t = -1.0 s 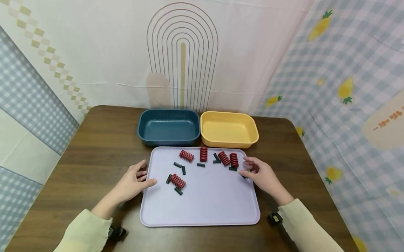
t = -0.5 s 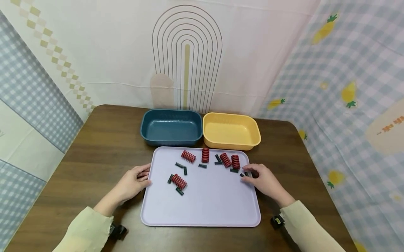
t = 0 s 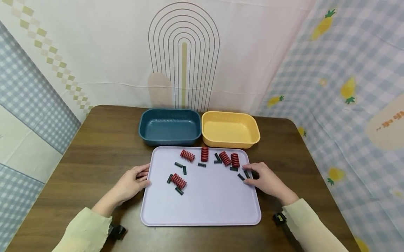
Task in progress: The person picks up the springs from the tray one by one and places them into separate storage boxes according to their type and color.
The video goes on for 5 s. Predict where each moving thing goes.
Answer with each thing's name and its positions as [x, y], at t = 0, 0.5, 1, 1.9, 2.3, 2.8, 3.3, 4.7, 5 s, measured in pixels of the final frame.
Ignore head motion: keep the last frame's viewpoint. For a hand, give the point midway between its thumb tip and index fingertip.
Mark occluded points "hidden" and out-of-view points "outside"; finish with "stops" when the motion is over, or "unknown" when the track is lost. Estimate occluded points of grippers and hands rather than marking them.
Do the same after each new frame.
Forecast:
small dark green spring: [247, 174] [246, 172] [247, 167] [249, 135] [247, 133] [247, 135] [233, 140] hidden hidden
right hand: [244, 174] [245, 173] [245, 166] [249, 134] [246, 133] [245, 135] [247, 135] [241, 170] [240, 175]

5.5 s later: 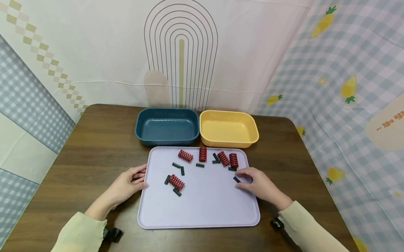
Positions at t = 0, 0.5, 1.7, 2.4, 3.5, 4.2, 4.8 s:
small dark green spring: [237, 180] [237, 179] [245, 152] [244, 136] [239, 134] [235, 136] [235, 136]
right hand: [237, 179] [237, 180] [247, 154] [246, 137] [242, 136] [241, 134] [240, 147]

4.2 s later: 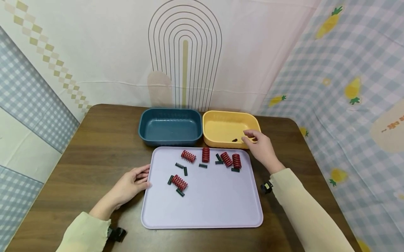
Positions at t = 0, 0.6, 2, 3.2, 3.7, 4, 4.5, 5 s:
large red spring: [237, 161] [237, 161] [236, 161] [197, 133] [188, 131] [188, 131] [164, 124] [164, 124]
right hand: [244, 135] [243, 148] [236, 160] [196, 132] [188, 130] [188, 131] [189, 131] [208, 143]

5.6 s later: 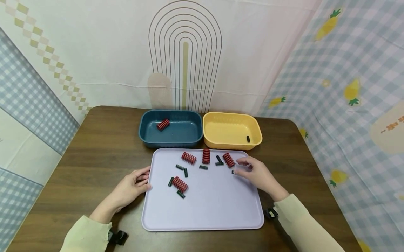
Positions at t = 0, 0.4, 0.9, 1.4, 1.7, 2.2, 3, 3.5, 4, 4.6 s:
small dark green spring: [234, 172] [234, 172] [235, 174] [234, 174] [237, 166] [242, 144] [240, 136] [242, 126] stops
right hand: [236, 166] [236, 171] [237, 176] [237, 176] [239, 169] [243, 147] [241, 138] [241, 140] [232, 152] [227, 160]

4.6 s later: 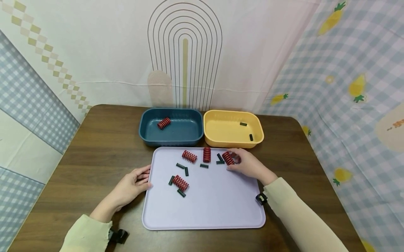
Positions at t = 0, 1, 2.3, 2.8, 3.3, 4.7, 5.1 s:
large red spring: [229, 159] [226, 157] [189, 131] [189, 132] [185, 137] stops
right hand: [228, 159] [225, 157] [190, 130] [188, 133] [190, 132] [222, 164] [222, 166]

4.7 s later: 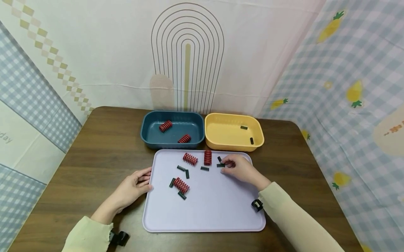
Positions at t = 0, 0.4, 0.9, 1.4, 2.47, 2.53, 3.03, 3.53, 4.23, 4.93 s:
small dark green spring: [221, 165] [221, 168] [222, 167] [227, 155] [235, 137] [234, 138] [238, 137] [240, 141] stops
right hand: [222, 167] [222, 169] [223, 169] [229, 158] [236, 140] [236, 140] [240, 137] [240, 136] [234, 139] [223, 155]

